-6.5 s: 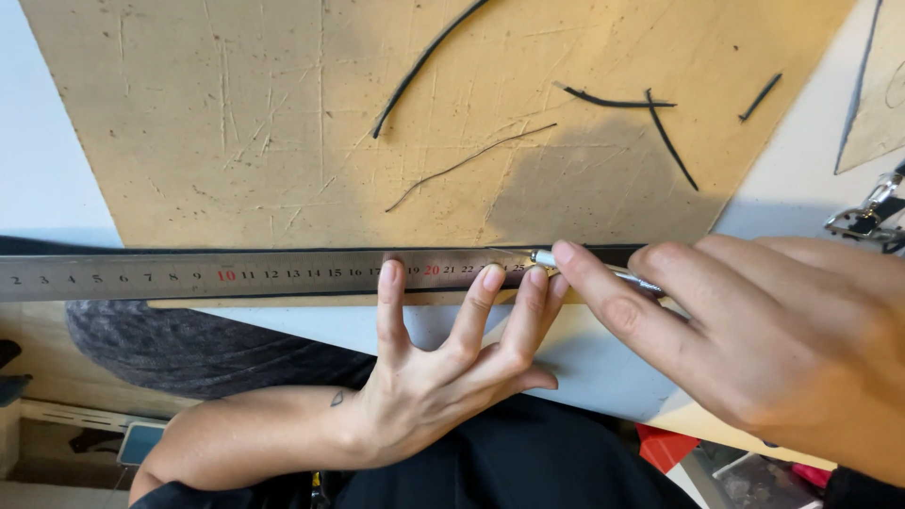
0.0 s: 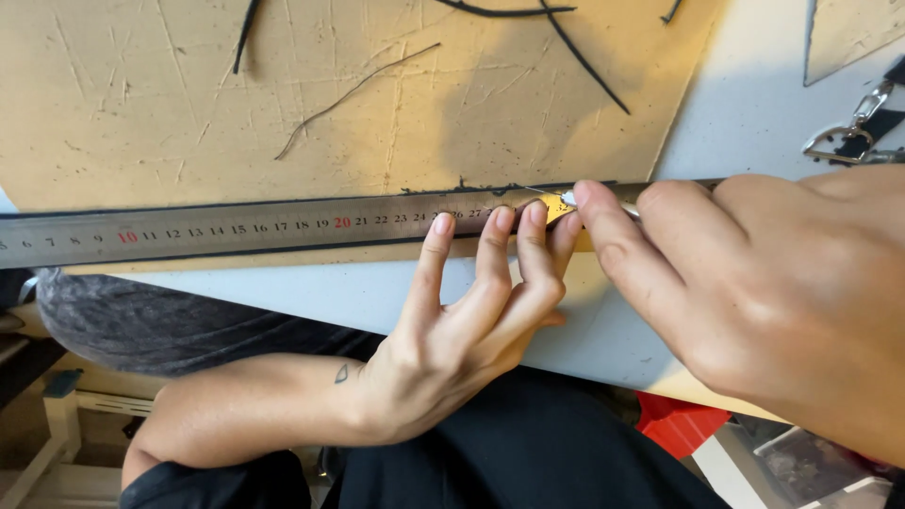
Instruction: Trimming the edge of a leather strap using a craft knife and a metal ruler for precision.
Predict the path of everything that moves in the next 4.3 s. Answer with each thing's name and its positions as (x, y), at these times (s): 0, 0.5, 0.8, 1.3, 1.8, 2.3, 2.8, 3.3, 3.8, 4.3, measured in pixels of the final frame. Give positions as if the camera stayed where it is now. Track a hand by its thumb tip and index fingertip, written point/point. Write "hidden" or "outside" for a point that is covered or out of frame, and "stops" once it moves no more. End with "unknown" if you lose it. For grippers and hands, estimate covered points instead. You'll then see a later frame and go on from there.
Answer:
steel ruler: (342, 222) (347, 226) (352, 226) (347, 219) (351, 225) (355, 225) (356, 223) (350, 218) (358, 222) (361, 224)
silver craft knife: hidden hidden hidden (730, 204) (607, 208) (516, 206) (566, 211) (680, 209) (610, 196) (481, 210)
left hand: (577, 296)/(578, 215) (534, 251)/(579, 215) (581, 283)/(584, 219) (575, 280)/(581, 213) (528, 272)/(561, 217) (513, 268)/(537, 218) (517, 257)/(540, 209) (518, 250)/(563, 212) (569, 325)/(571, 226) (532, 286)/(548, 220)

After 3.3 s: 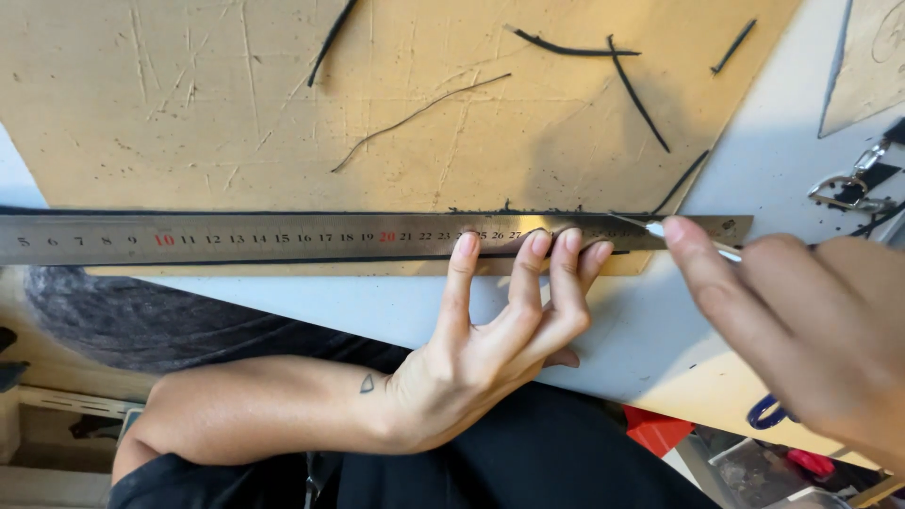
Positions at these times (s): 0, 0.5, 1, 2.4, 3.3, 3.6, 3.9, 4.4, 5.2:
steel ruler: (386, 236) (385, 237) (393, 241) (387, 250) (409, 275) (406, 272) (399, 280) (393, 280) (409, 262)
silver craft knife: (725, 252) (679, 241) (557, 248) (693, 25) stops
long black leather strap: (520, 213) (520, 213) (520, 213) (520, 213) (542, 244) (513, 243) (518, 262) (520, 265) (541, 239)
left hand: (552, 276)/(606, 244) (586, 349)/(610, 258) (567, 313)/(586, 250) (562, 328)/(594, 266) (505, 320)/(513, 304) (508, 320)/(510, 316) (499, 316)/(503, 323) (495, 335)/(506, 320) (506, 310)/(509, 302)
right hand: (726, 317)/(662, 225) (709, 271)/(596, 200) (559, 280)/(505, 214) (609, 158)/(618, 104) (564, 279)/(597, 233) (514, 256)/(534, 236) (516, 271)/(529, 227) (541, 252)/(541, 219) (587, 308)/(639, 219)

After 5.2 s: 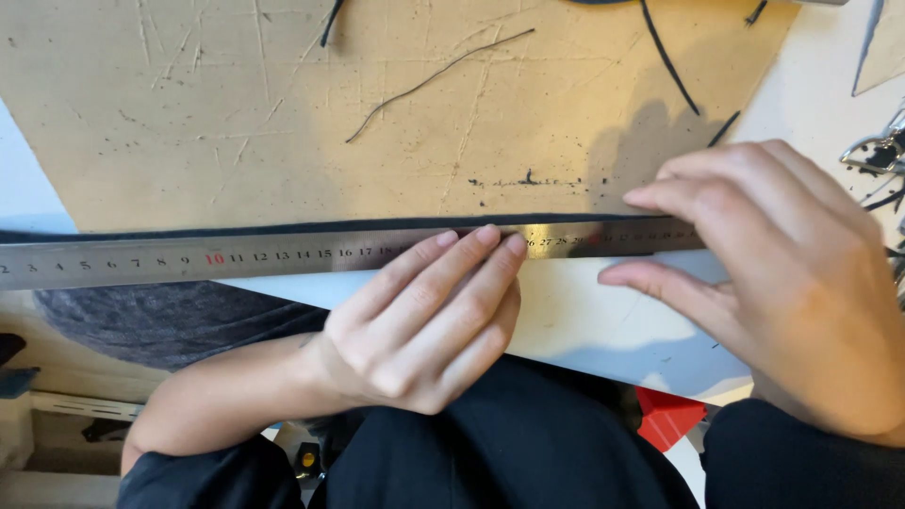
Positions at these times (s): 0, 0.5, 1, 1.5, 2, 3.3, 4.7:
steel ruler: (413, 245) (414, 226) (418, 229) (404, 226) (395, 227) (401, 237) (407, 230)
long black leather strap: (544, 218) (547, 199) (556, 190) (542, 205) (534, 204) (531, 207) (544, 205)
left hand: (511, 287)/(514, 280) (478, 236)/(488, 238) (474, 232)/(481, 233) (456, 240)/(467, 237) (464, 232)/(482, 224) (569, 342)/(572, 270) (581, 338)/(572, 253)
right hand: (592, 285)/(643, 193) (635, 238)/(653, 192) (676, 187)/(695, 167) (633, 244)/(669, 203) (634, 247)/(660, 203) (624, 246)/(660, 203) (635, 243)/(673, 205)

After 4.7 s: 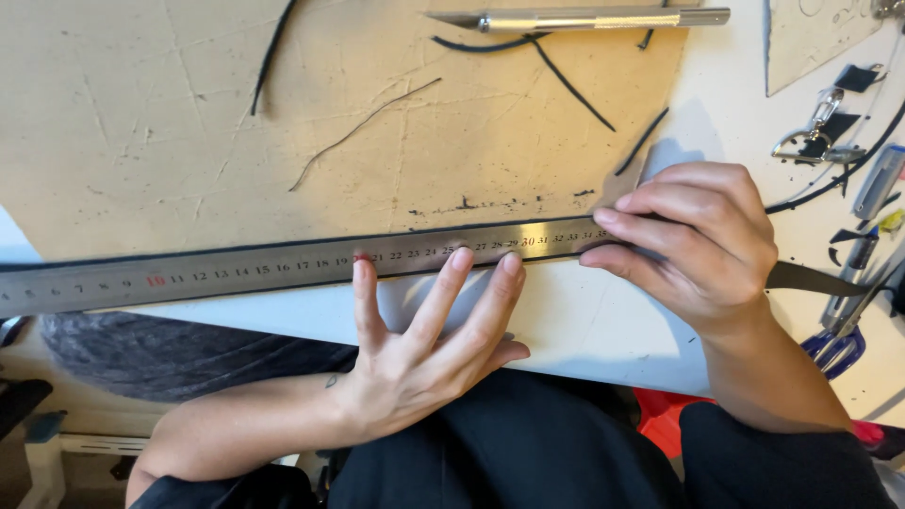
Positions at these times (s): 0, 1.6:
silver craft knife: (587, 20) (552, 245)
left hand: (536, 345)/(519, 266) (557, 382)/(530, 262)
right hand: (577, 251)/(605, 214) (564, 267)/(527, 236)

